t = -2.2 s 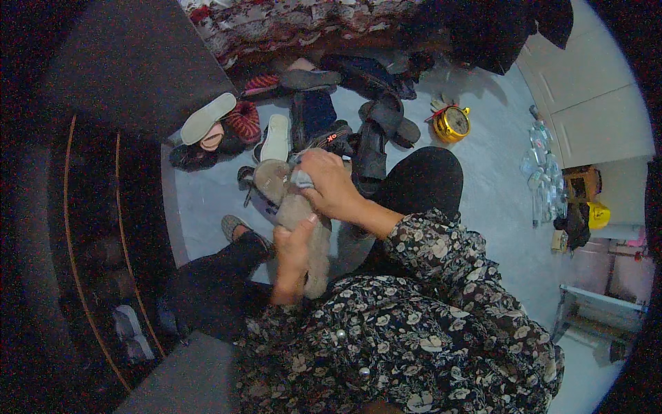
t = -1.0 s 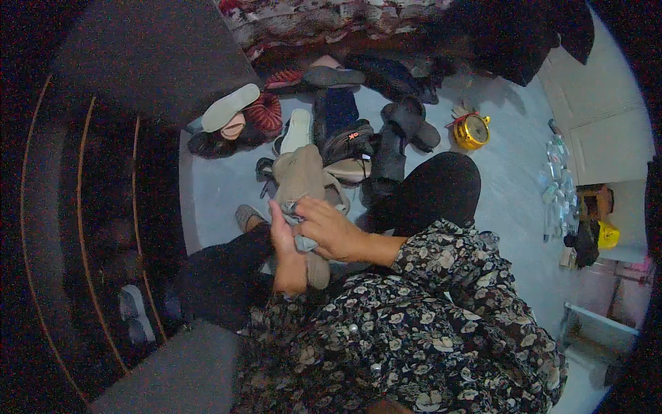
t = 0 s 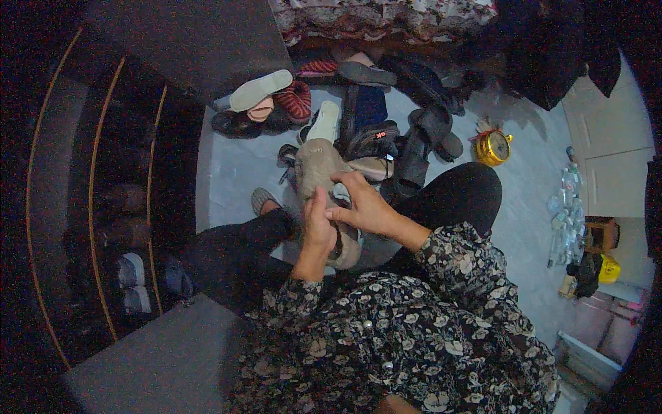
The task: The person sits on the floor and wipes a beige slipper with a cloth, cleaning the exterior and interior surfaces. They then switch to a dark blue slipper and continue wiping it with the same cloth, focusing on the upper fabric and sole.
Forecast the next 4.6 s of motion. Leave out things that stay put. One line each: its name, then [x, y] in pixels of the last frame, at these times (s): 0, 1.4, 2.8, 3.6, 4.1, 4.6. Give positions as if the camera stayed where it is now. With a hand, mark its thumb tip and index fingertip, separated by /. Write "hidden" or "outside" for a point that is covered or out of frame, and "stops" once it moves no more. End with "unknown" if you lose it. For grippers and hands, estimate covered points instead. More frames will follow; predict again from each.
beige plush slipper: [323, 186] [334, 181] [348, 206] [341, 184] [347, 204] [349, 197]
light gray cloth: [340, 194] [381, 161] [327, 143] [332, 202] [324, 157] [347, 127]
left hand: [317, 188]/[329, 184] [298, 184]/[317, 174] [342, 212]/[345, 195] [319, 207]/[338, 190] [331, 209]/[345, 195] [340, 215]/[341, 196]
right hand: [331, 213]/[335, 176] [372, 173]/[364, 154] [336, 171]/[327, 145] [345, 223]/[335, 202] [340, 171]/[324, 151] [349, 137]/[349, 128]

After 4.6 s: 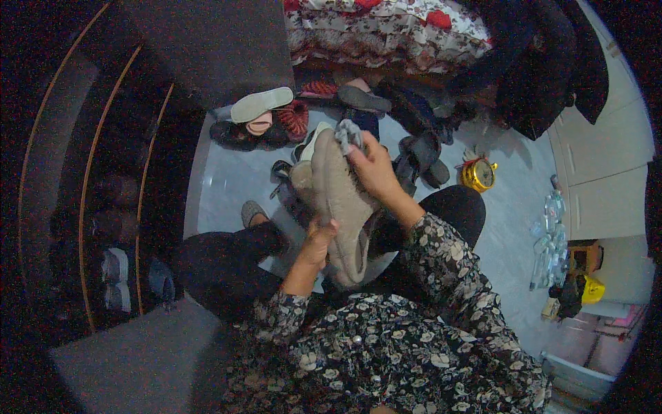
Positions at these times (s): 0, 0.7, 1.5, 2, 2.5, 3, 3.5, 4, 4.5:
beige plush slipper: [342, 207] [313, 201] [342, 200] [322, 199] [301, 197] [294, 193] [296, 193] [306, 189] [308, 188]
light gray cloth: [349, 137] [320, 186] [355, 138] [340, 146] [342, 186] [340, 203] [317, 172] [307, 208] [313, 210]
left hand: [333, 223]/[333, 207] [311, 208]/[322, 198] [323, 217]/[339, 203] [272, 209]/[303, 190] [263, 207]/[290, 185] [262, 203]/[280, 185] [284, 201]/[305, 188] [276, 202]/[304, 189] [276, 201]/[304, 186]
right hand: [349, 147]/[350, 139] [333, 210]/[328, 190] [363, 144]/[362, 133] [352, 159]/[346, 153] [341, 194]/[337, 185] [348, 222]/[346, 209] [338, 203]/[328, 177] [333, 240]/[320, 220] [333, 227]/[327, 212]

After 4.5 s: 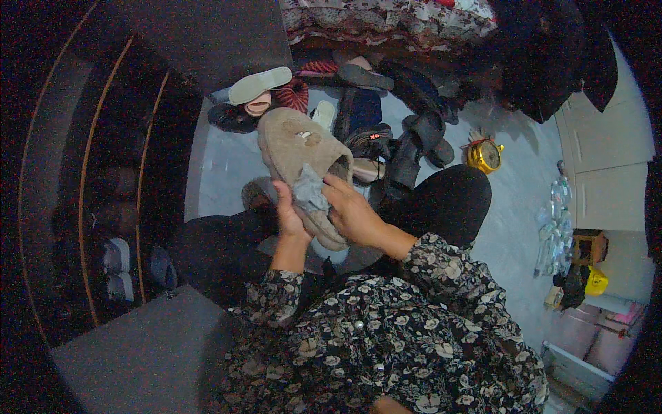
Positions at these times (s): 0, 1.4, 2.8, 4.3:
beige plush slipper: [305, 169] [319, 185] [315, 186] [357, 164]
left hand: [273, 183]/[302, 167] [287, 177]/[315, 171] [290, 182]/[314, 174] [341, 189]/[334, 171]
right hand: [331, 207]/[324, 192] [337, 209]/[329, 196] [326, 202]/[317, 186] [390, 146]/[391, 128]

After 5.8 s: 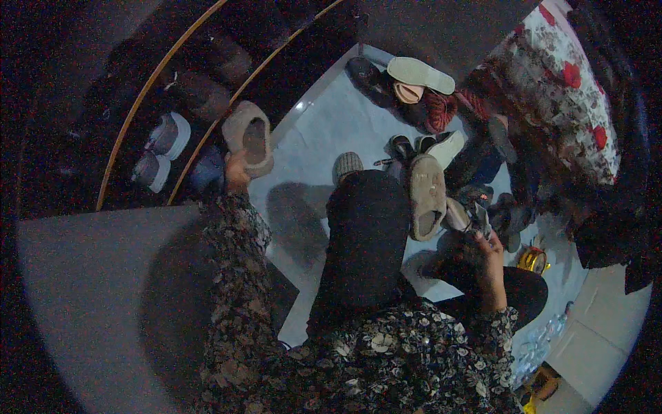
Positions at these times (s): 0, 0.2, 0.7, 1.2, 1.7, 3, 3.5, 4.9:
beige plush slipper: [249, 137] [240, 140] [249, 136] [265, 141] [290, 148] stops
beige plush slipper: [427, 196] [427, 196] [427, 196] [427, 196] [432, 194] [462, 169] [487, 241] [494, 244]
light gray cloth: [480, 219] [473, 221] [471, 223] [492, 220] [498, 230] [512, 226] [545, 237] [484, 233]
left hand: [259, 151]/[259, 150] [255, 153]/[255, 153] [255, 150]/[254, 149] [355, 71]/[350, 64] [439, 193]/[439, 198] [441, 168]/[445, 160] [461, 248]/[472, 234] [471, 228]/[487, 221]
right hand: [479, 233]/[475, 229] [472, 235]/[469, 230] [469, 236]/[467, 228] [486, 231]/[483, 223] [491, 237]/[489, 229] [506, 240]/[502, 232] [523, 254]/[550, 245] [475, 256]/[490, 245]

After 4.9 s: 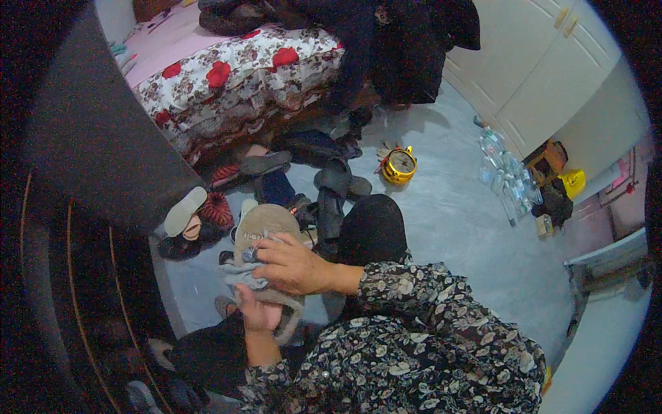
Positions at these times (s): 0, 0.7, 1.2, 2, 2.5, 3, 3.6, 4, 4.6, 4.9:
beige plush slipper: [269, 259] [264, 289] [261, 286] [247, 284] [250, 282] [248, 282] [251, 291] [244, 291] [242, 274] [239, 276]
light gray cloth: [244, 271] [248, 255] hidden hidden [239, 279] [251, 221] [229, 287] [241, 264] [248, 209] [246, 222]
left hand: [233, 283]/[252, 254] [294, 286]/[284, 277] [285, 290]/[271, 281] [269, 289]/[267, 287] [271, 298]/[267, 290] [257, 277]/[261, 264] [284, 288]/[278, 275] [284, 286]/[281, 273] [226, 275]/[231, 256] [215, 274]/[224, 258]
right hand: [272, 282]/[256, 271] [249, 263]/[249, 251] [253, 289]/[259, 275] [243, 287]/[244, 273] [253, 288]/[254, 274] [261, 229]/[262, 219] [254, 307]/[245, 299] [260, 266]/[256, 256] [263, 230]/[259, 217] [263, 252]/[256, 240]

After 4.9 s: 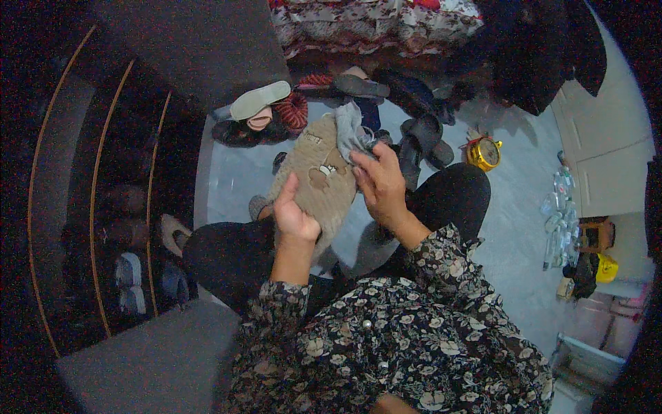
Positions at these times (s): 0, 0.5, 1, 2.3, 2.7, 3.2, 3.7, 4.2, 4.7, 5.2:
beige plush slipper: [314, 184] [322, 176] [319, 180] [342, 194] [330, 184] [345, 184] [352, 189] [327, 178] [345, 181] [320, 179]
light gray cloth: [353, 132] [305, 184] [325, 139] [354, 136] [334, 154] hidden hidden hidden hidden [344, 196]
left hand: [290, 173]/[304, 160] [279, 172]/[299, 157] [284, 171]/[306, 153] [304, 178]/[333, 172] [294, 177]/[328, 167] [326, 188]/[344, 182] [334, 188]/[351, 183] [307, 177]/[329, 173] [324, 181]/[346, 176] [308, 177]/[327, 171]
right hand: [356, 171]/[356, 155] [336, 205]/[328, 194] [341, 175]/[339, 162] [361, 158]/[357, 139] [357, 191]/[350, 170] [346, 202]/[342, 186] [337, 177]/[331, 159] [339, 207]/[333, 193] [336, 189]/[333, 177] [344, 205]/[337, 194]

